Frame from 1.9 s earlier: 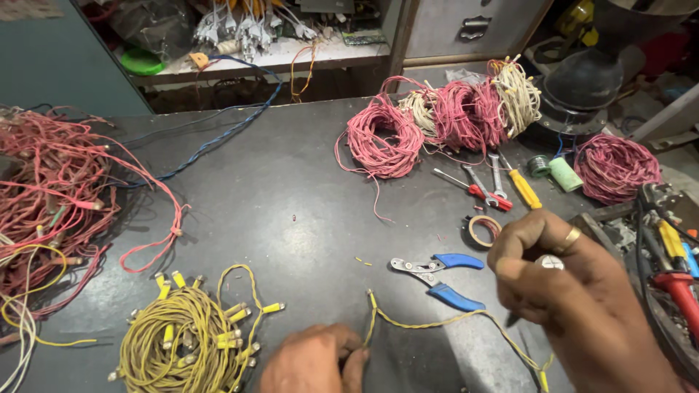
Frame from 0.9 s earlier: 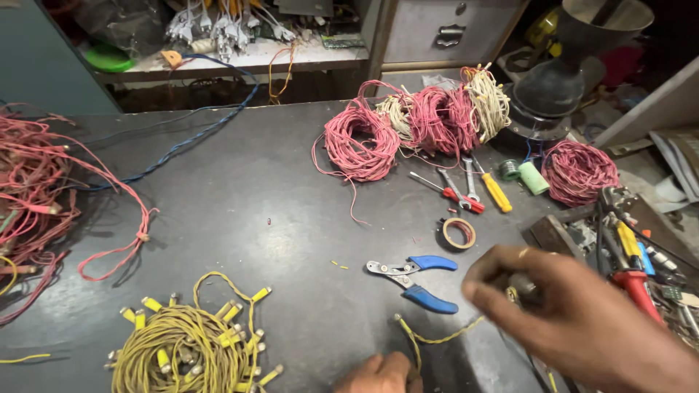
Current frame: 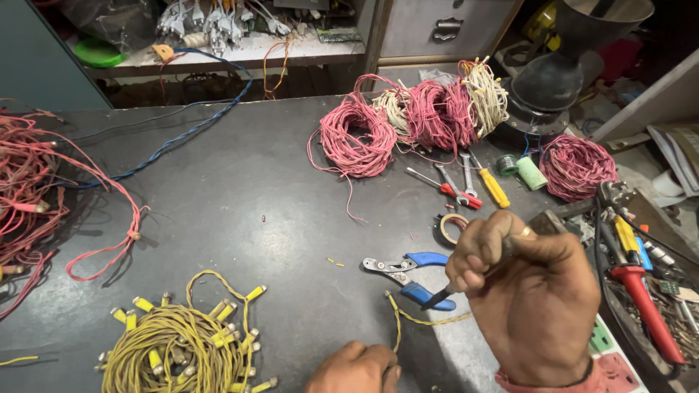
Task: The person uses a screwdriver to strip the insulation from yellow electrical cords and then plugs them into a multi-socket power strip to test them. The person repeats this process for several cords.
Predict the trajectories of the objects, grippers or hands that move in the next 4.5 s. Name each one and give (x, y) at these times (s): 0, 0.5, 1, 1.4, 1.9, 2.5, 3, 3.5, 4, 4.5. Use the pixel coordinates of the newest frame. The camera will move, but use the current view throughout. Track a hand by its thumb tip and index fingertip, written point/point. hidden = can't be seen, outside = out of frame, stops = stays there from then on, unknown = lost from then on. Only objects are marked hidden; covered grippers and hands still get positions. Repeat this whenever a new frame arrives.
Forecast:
clear-handled tester screwdriver: (472, 273) (591, 233) (543, 254) (538, 253) (540, 253) (443, 310) (458, 278) (450, 296) (442, 315) (434, 337)
blue-handled wire stripper: (403, 273) (403, 273) (403, 273) (403, 273) (403, 273) (403, 273) (407, 272) (411, 261) (439, 308) (439, 308)
left hand: (392, 376)/(389, 360) (378, 379)/(378, 372) (376, 380)/(377, 369) (376, 379)/(377, 369) (379, 379)/(379, 372) (395, 357)/(387, 362) (387, 371)/(386, 358) (385, 373)/(386, 360) (384, 372)/(385, 359) (382, 373)/(379, 360)
right hand: (537, 235)/(501, 260) (670, 206)/(618, 224) (592, 213)/(563, 233) (581, 212)/(554, 232) (592, 209)/(559, 232) (407, 320)/(413, 312) (421, 282)/(427, 245) (420, 288)/(433, 236) (466, 302)/(492, 274) (408, 337)/(420, 324)

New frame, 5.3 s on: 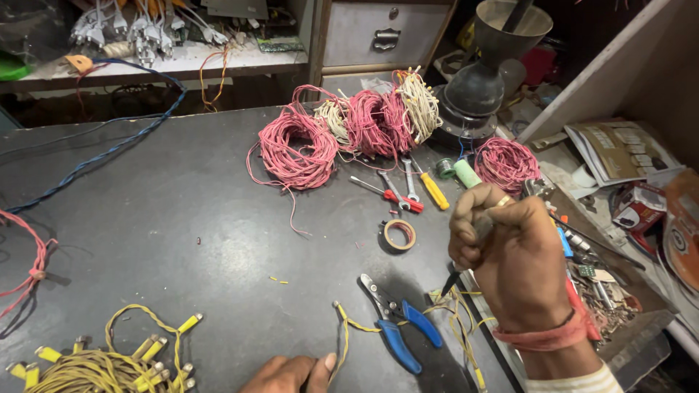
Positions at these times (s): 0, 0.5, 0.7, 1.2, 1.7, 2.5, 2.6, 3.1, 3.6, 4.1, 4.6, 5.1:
clear-handled tester screwdriver: (472, 246) (466, 245) (466, 244) (467, 246) (417, 262) (393, 264) (394, 264) (390, 266) (389, 266) (392, 264) (395, 263) (433, 258)
left hand: (332, 354)/(318, 362) (331, 355)/(319, 361) (327, 356)/(317, 372) (331, 352)/(317, 365) (333, 367)/(330, 356) (366, 380)/(360, 342) (365, 381)/(359, 344) (365, 380)/(358, 342) (365, 378)/(355, 345) (364, 379)/(356, 344) (360, 380)/(350, 345) (339, 371)/(337, 360)
right hand: (501, 208)/(466, 215) (487, 210)/(454, 217) (486, 210)/(454, 218) (494, 206)/(458, 216) (464, 227)/(421, 246) (435, 239)/(404, 253) (434, 238)/(402, 252) (430, 238)/(399, 254) (429, 238)/(398, 255) (433, 237)/(399, 251) (437, 224)/(408, 246) (439, 216)/(422, 233)

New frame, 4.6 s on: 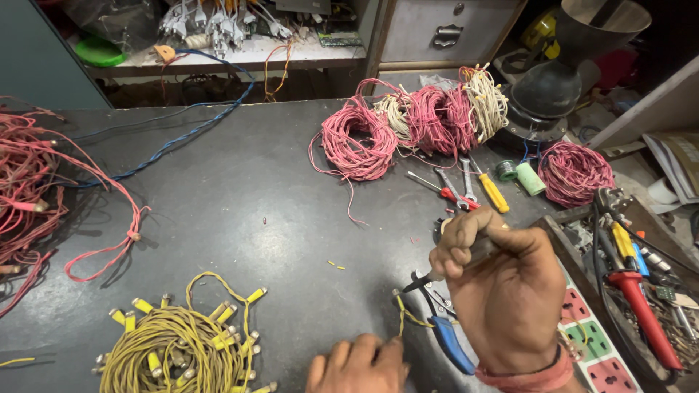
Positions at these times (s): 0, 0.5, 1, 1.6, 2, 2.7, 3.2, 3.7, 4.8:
clear-handled tester screwdriver: (459, 261) (501, 259) (438, 302) (420, 308) (416, 311) (523, 256) (481, 264) (458, 270) (455, 267)
yellow string-light cord: (402, 310) (398, 314) (398, 314) (394, 317) (391, 317) (395, 321) stops
left hand: (401, 374)/(392, 339) (381, 362)/(380, 351) (386, 373)/(385, 352) (383, 358)/(377, 321) (372, 346)/(379, 297) (392, 339)/(377, 301) (396, 351)/(376, 301) stops
right hand: (507, 226)/(475, 245) (513, 217)/(491, 233) (407, 315)/(422, 309) (395, 322)/(407, 308) (398, 323)/(398, 315) (520, 222)/(491, 246) (537, 236)/(472, 224) (515, 239)/(463, 228) (504, 236)/(455, 227)

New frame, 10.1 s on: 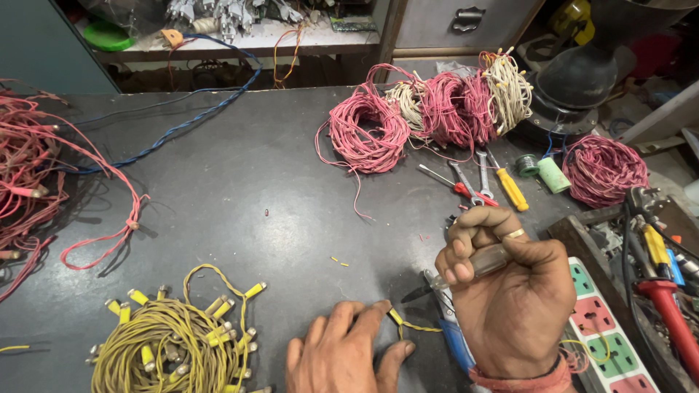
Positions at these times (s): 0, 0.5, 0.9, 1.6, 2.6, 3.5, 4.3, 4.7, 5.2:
clear-handled tester screwdriver: (467, 269) (465, 269) (465, 268) (463, 267) (466, 267) (473, 263) (564, 251) outside (647, 342)
yellow string-light cord: (400, 323) (399, 324) (399, 323) (399, 324) (401, 323) (401, 322) (397, 323) (375, 325) (355, 323)
left hand: (404, 358)/(384, 301) (404, 357)/(384, 301) (405, 357)/(384, 302) (404, 356)/(384, 301) (405, 357)/(385, 300) (407, 354)/(387, 299) (399, 351)/(371, 295) (387, 338)/(380, 328) (393, 348)/(389, 333)
right hand: (526, 236)/(468, 223) (524, 237)/(466, 225) (524, 236)/(466, 224) (521, 235)/(464, 220) (524, 236)/(464, 219) (537, 233)/(477, 216) (661, 205)/(599, 215) outside (598, 362)/(590, 357)

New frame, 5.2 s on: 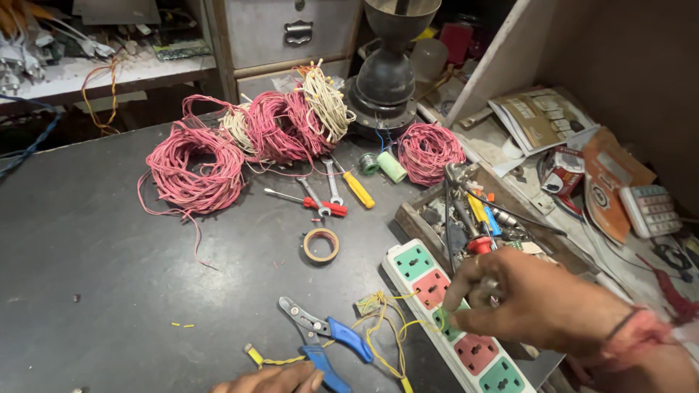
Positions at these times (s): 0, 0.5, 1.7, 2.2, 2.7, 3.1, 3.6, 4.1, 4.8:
clear-handled tester screwdriver: (487, 291) (474, 295) (449, 279) (483, 268) (431, 281) (461, 272) (459, 272) (458, 266) (478, 277)
left hand: (309, 372)/(301, 359) (314, 374)/(306, 357) (399, 357)/(403, 319) (399, 359)/(401, 317) (390, 352)/(385, 313) (396, 350)/(390, 305) (391, 346)/(386, 300) (388, 347)/(381, 304) (377, 338)/(368, 299)
right hand: (458, 323)/(454, 319) (449, 328)/(437, 311) (401, 307)/(407, 296) (429, 291)/(441, 278) (402, 301)/(402, 287) (424, 297)/(429, 290) (421, 297)/(423, 293) (417, 280)/(421, 279) (428, 304)/(434, 302)

